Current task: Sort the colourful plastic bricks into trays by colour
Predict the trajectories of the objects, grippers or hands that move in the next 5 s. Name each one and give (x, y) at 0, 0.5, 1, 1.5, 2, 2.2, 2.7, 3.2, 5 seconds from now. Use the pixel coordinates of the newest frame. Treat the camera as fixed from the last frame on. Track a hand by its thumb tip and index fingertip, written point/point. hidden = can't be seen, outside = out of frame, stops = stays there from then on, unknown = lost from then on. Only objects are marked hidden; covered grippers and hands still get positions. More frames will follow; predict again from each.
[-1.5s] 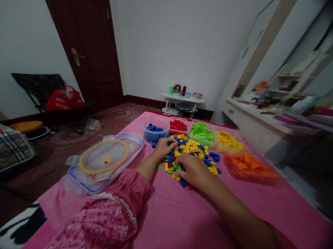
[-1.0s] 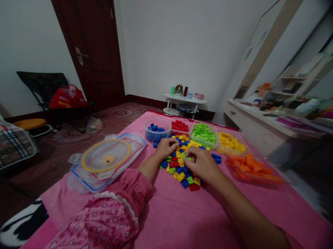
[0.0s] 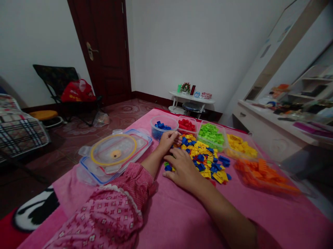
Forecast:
left hand: (179, 132)/(181, 136) (186, 138)/(186, 142) (188, 141)/(187, 145) (189, 143)/(188, 147) (188, 140)/(188, 144) (188, 140)/(188, 144) (190, 140)/(190, 143) (181, 149)/(178, 147) (198, 139)/(200, 140)
right hand: (164, 173)/(164, 160) (188, 159)/(184, 157) (191, 157)/(186, 156) (181, 169)/(183, 166) (181, 161)/(175, 158) (185, 158)/(183, 155) (203, 146)/(200, 146) (213, 160)/(214, 158) (204, 143)/(201, 137)

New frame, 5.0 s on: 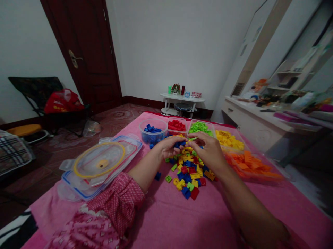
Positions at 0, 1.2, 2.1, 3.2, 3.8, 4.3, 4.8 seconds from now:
red brick: hidden hidden hidden hidden (192, 165) (186, 155) (189, 151)
left hand: (185, 139)/(188, 139) (186, 146)/(187, 142) (188, 156)/(188, 155) (179, 137)/(180, 141) (183, 153)/(181, 152) (167, 151)/(172, 151) (174, 163)/(174, 160)
right hand: (190, 142)/(187, 137) (197, 151)/(190, 144) (194, 146)/(192, 141) (181, 119)/(185, 109) (190, 173)/(195, 169) (185, 156)/(186, 154) (191, 171)/(192, 172)

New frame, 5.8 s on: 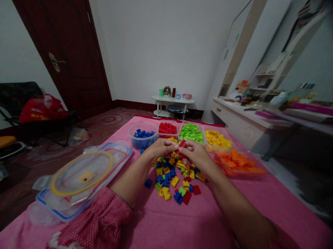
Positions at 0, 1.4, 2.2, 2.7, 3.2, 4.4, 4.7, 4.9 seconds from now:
flat red bricks: hidden hidden hidden hidden (192, 144) (179, 146) (180, 148) (183, 150)
left hand: (181, 147)/(179, 150) (168, 152)/(170, 144) (171, 164)/(174, 162) (168, 155)/(172, 157) (201, 206)/(204, 193) (178, 142)/(175, 149) (180, 143)/(179, 146) (183, 146)/(179, 145)
right hand: (178, 148)/(183, 150) (170, 149)/(166, 145) (183, 166)/(182, 163) (182, 161)/(175, 160) (196, 147)/(193, 144) (181, 150)/(178, 145) (176, 151)/(175, 145) (173, 156)/(173, 151)

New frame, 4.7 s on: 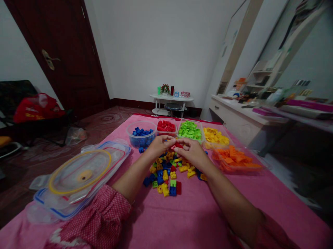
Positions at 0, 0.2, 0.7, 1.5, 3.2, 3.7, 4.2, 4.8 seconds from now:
flat red bricks: (178, 145) (181, 148) (184, 142) hidden hidden hidden hidden hidden
small yellow brick: hidden hidden hidden hidden (173, 146) (195, 129) (212, 130) hidden
left hand: (179, 140)/(177, 143) (181, 143)/(178, 143) (173, 141)/(172, 145) (162, 143)/(164, 143) (172, 140)/(173, 145) (173, 140)/(175, 140) (192, 108)/(191, 109) (171, 146)/(173, 146)
right hand: (174, 149)/(173, 143) (172, 153)/(171, 148) (181, 145)/(178, 140) (169, 134)/(166, 132) (176, 144)/(173, 145) (194, 128)/(193, 128) (218, 122)/(216, 123) (189, 159)/(188, 154)

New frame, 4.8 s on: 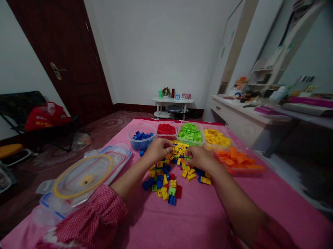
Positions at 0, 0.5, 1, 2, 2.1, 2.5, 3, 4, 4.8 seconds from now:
handful of green bricks: hidden hidden hidden hidden (159, 148) (157, 148) (156, 148) (170, 151) hidden
square green brick: (155, 187) (155, 187) (155, 187) (155, 187) (155, 187) (155, 187) (160, 182) hidden hidden
left hand: (170, 149)/(172, 148) (147, 163)/(152, 161) (163, 154)/(164, 152) unknown
right hand: (189, 161)/(187, 156) (177, 159)/(171, 153) (179, 156)/(176, 153) (177, 153)/(173, 151) (176, 159)/(171, 158) (178, 174)/(175, 174) (160, 190)/(155, 189) (170, 157)/(166, 146) (186, 144)/(187, 136)

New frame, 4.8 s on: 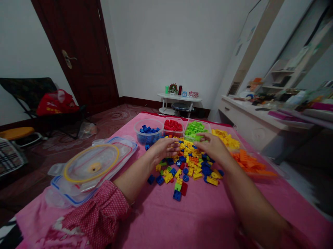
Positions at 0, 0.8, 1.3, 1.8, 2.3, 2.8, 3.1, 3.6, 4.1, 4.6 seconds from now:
handful of blue bricks: hidden (182, 164) (183, 156) (183, 153) (179, 153) (155, 125) hidden hidden hidden hidden
left hand: (177, 140)/(179, 141) (177, 164)/(187, 163) (182, 154)/(183, 155) (182, 155)/(184, 146) (179, 141)/(187, 146) (156, 118)/(158, 118) (167, 129)/(168, 125) (166, 150)/(169, 150) (160, 161)/(161, 155) (162, 167)/(163, 156)
right hand: (194, 143)/(196, 135) (208, 167)/(202, 161) (206, 164)/(204, 163) (191, 148)/(190, 146) (184, 145)/(183, 145) (189, 140)/(186, 140) (183, 153)/(180, 152) (169, 167)/(161, 163) (174, 166)/(170, 165) (172, 160)/(168, 159)

